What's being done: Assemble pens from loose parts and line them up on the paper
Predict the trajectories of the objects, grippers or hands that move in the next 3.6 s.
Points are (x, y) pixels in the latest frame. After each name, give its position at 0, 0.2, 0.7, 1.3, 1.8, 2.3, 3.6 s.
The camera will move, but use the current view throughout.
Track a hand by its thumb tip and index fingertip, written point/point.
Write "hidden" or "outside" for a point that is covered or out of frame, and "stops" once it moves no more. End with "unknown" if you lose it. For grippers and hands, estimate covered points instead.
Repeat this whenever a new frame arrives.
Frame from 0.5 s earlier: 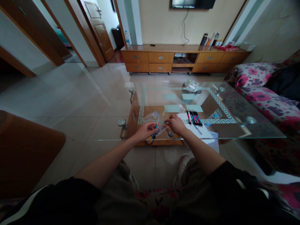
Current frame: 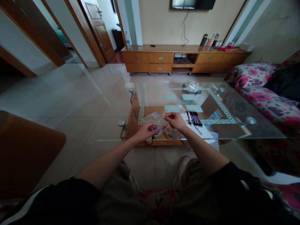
black and clear pen: (157, 126) (159, 124) (159, 124) (160, 123) (169, 122) (170, 122) (162, 120)
right hand: (165, 118)/(166, 119) (164, 118)/(164, 118) (164, 118)/(164, 118) (161, 122)/(161, 120) (166, 119)/(165, 115) (171, 125)/(169, 121) (163, 118)/(165, 116)

